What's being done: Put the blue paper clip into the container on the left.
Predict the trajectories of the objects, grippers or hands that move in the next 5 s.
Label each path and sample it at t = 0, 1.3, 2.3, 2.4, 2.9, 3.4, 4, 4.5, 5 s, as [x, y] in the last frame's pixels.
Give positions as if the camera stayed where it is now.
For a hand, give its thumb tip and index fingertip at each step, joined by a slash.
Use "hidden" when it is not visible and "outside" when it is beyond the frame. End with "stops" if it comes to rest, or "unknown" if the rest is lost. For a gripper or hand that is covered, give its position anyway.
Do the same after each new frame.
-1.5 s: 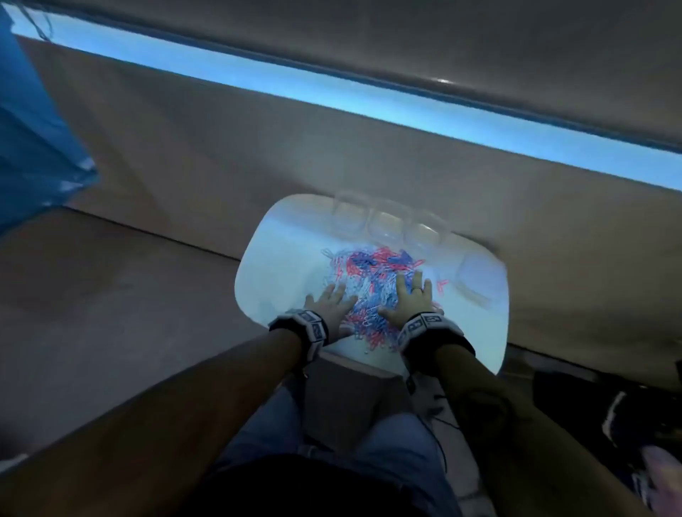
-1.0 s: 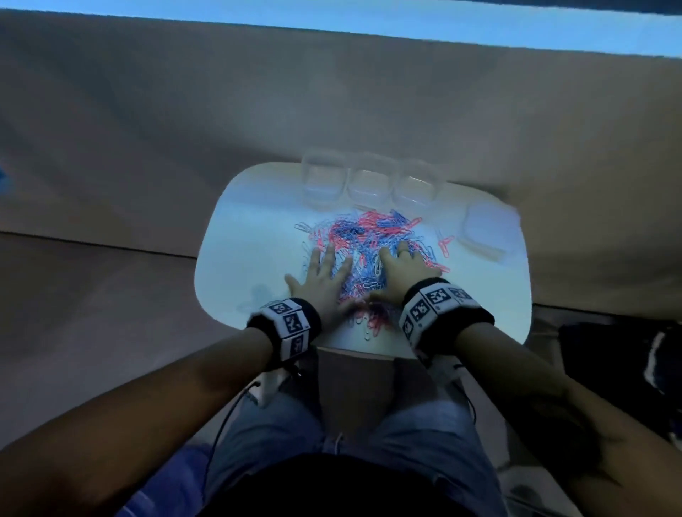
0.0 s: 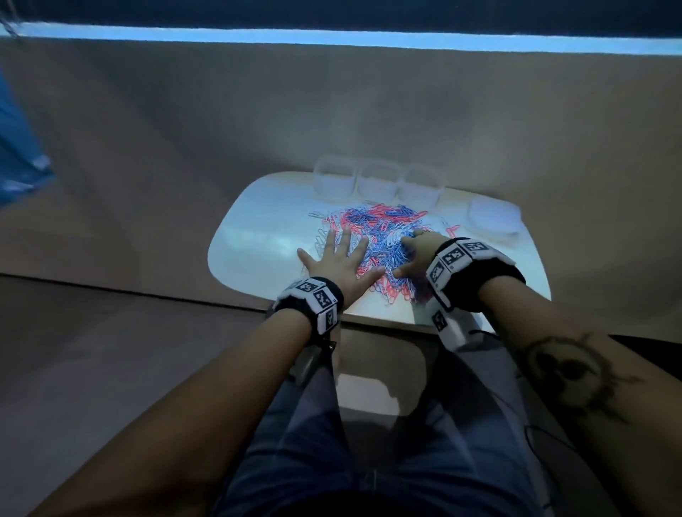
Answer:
bunch of blue paper clips: hidden hidden [421, 237] [422, 234] [384, 235] [374, 238] [372, 240] [381, 238] [361, 232]
left hand: [384, 268]/[367, 237] [376, 254]/[365, 242] [364, 196]/[351, 188] [361, 195]/[360, 190] [374, 211]/[407, 201] [363, 216]/[389, 201] [356, 219]/[384, 204] [376, 215]/[395, 199] [356, 213]/[374, 198]
right hand: [389, 274]/[407, 252] [403, 256]/[406, 245] [416, 237]/[427, 234] [416, 233]/[428, 232] [404, 194]/[404, 197] [430, 251]/[426, 240] [424, 244]/[428, 238] [404, 203]/[402, 204] [413, 192]/[410, 191]

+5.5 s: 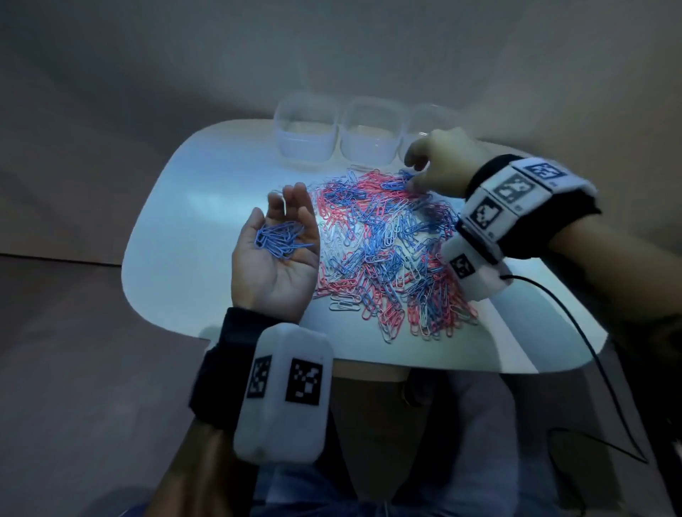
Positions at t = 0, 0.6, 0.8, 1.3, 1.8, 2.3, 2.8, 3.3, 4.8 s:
bunch of blue paper clips: [280, 238] [323, 250] [327, 255] [342, 250] [339, 240] [339, 250] [347, 254] [328, 253] [135, 229]
left hand: [267, 206]/[284, 201] [304, 215]/[330, 200] [306, 217]/[337, 205] [322, 214]/[364, 194] [320, 205]/[370, 184] [320, 215]/[367, 212] [335, 218]/[386, 212] [316, 222]/[367, 204] [150, 176]/[162, 174]
right hand: [407, 186]/[410, 171] [408, 201]/[410, 192] [417, 208]/[423, 204] [402, 191]/[411, 194] [389, 166]/[384, 159] [341, 221]/[341, 218] [359, 211]/[359, 220] [394, 214]/[407, 227] [221, 220]/[216, 194]

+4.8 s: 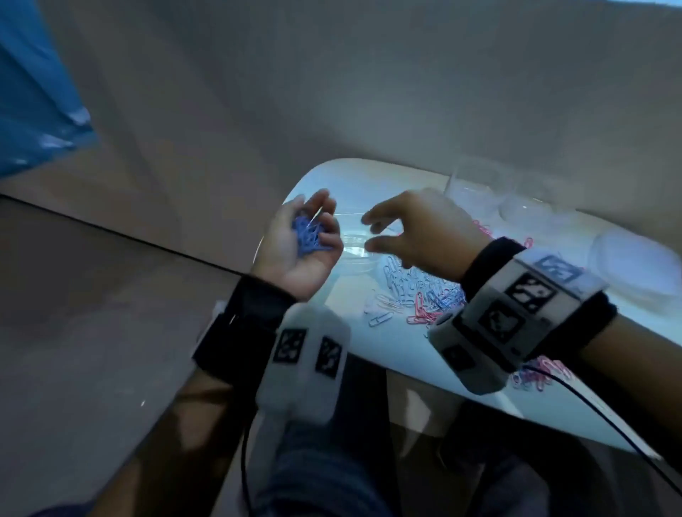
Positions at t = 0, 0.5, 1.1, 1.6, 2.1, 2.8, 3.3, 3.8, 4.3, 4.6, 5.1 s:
bunch of blue paper clips: [308, 235] [352, 251] stops
bunch of blue paper clips: hidden hidden [454, 237] [454, 237] [478, 244] [559, 239] [560, 246] [496, 257] [470, 264] [471, 267] [473, 272]
white paper clips: hidden hidden hidden hidden hidden [527, 224] [494, 250] [464, 265] [441, 271] [451, 276] [451, 267]
left hand: [309, 195]/[326, 196] [369, 211]/[363, 224] [392, 244]/[373, 235] [366, 268]/[358, 237] [456, 273]/[437, 259] [471, 248]/[489, 260] [477, 218]/[550, 224] [456, 233]/[513, 220] [433, 238]/[487, 232] [433, 241]/[489, 234] [432, 246]/[486, 235]
right hand: [360, 240]/[355, 218] [416, 228]/[414, 229] [491, 248]/[488, 234] [440, 239]/[449, 220] [461, 240]/[464, 231] [522, 221]/[526, 226] [516, 214]/[523, 223] [552, 193]/[545, 199] [491, 227]/[490, 198] [451, 265]/[445, 255] [449, 271]/[453, 273]

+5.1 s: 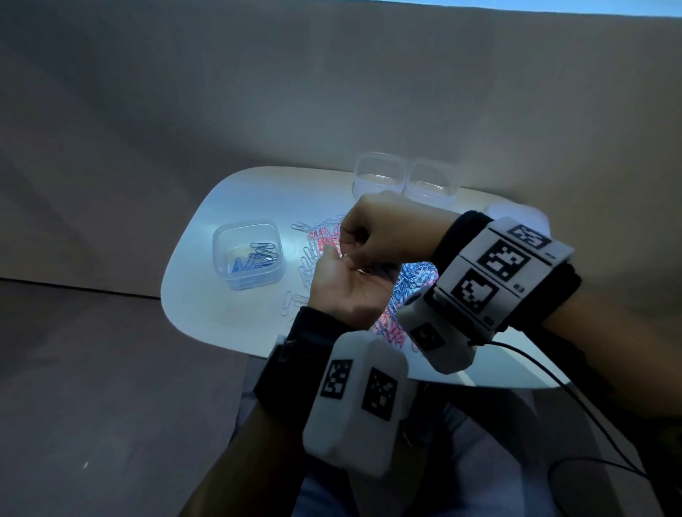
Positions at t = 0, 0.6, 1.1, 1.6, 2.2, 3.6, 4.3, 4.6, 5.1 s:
bunch of blue paper clips: [361, 258] [364, 263] hidden hidden hidden [319, 266] [325, 275] [331, 275] [362, 252]
white paper clips: [346, 257] [382, 210] hidden hidden hidden hidden hidden hidden hidden
left hand: [335, 241]/[375, 222] [347, 231]/[382, 230] [342, 242]/[338, 246] [323, 255]/[321, 231] [331, 259]/[332, 239] [295, 235]/[343, 221] [307, 245]/[346, 232] [311, 246]/[348, 235] [344, 224]/[375, 223]
right hand: [345, 261]/[349, 262] [373, 193]/[384, 201] [419, 247]/[416, 249] [371, 272]/[363, 269] [381, 271]/[386, 260] [388, 238]/[378, 227] [389, 233]/[383, 227] [396, 235]/[387, 224] [377, 249]/[375, 243]

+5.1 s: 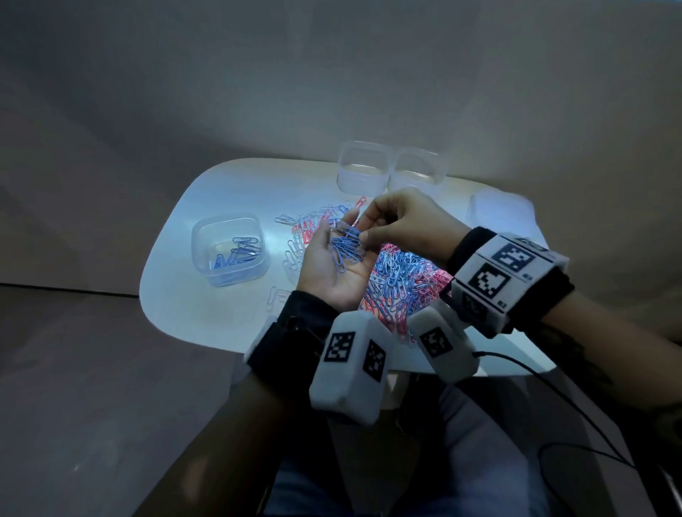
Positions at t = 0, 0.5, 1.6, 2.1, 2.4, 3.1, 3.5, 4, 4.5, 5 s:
bunch of blue paper clips: [345, 244] [359, 242] [295, 273] [304, 273] [308, 263] [296, 268] [286, 266] [294, 268] [320, 261] [335, 256]
left hand: [327, 216]/[359, 214] [346, 211]/[373, 207] [273, 227]/[273, 272] [280, 226]/[286, 268] [292, 221]/[297, 251] [283, 228]/[289, 246] [274, 229]/[279, 248] [282, 232]/[286, 247] [300, 222]/[331, 218] [334, 215]/[350, 218]
right hand: [362, 241]/[359, 234] [366, 228]/[361, 231] [357, 221]/[366, 215] [370, 207]/[380, 207] [373, 205]/[373, 203] [362, 212]/[360, 211] [340, 232]/[354, 224] [357, 237]/[365, 232] [355, 215]/[360, 218] [348, 195]/[362, 195]

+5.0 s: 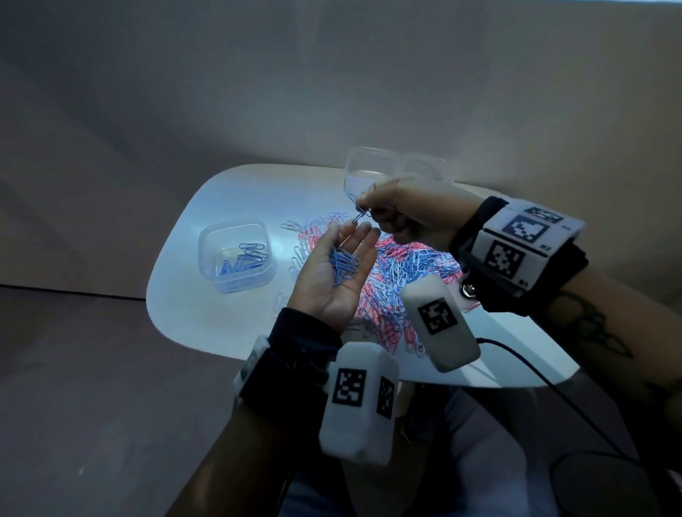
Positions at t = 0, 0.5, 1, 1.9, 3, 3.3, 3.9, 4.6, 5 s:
bunch of blue paper clips: [342, 263] [347, 260] [331, 256] [286, 274] [332, 266] [327, 263] [280, 272] [298, 275] [303, 274]
left hand: [341, 221]/[357, 225] [304, 220]/[362, 218] [314, 224]/[344, 215] [283, 232]/[284, 251] [323, 234]/[356, 225] [321, 228]/[347, 227] [275, 239]/[289, 238] [289, 242]/[308, 240] [293, 241]/[317, 236]
right hand: [355, 202]/[370, 202] [349, 217]/[350, 226] [358, 166]/[349, 165] [357, 229]/[362, 229] [357, 221]/[359, 224] [379, 201]/[374, 197] [358, 250]/[369, 241] [383, 248]/[386, 238] [384, 238]/[395, 230]

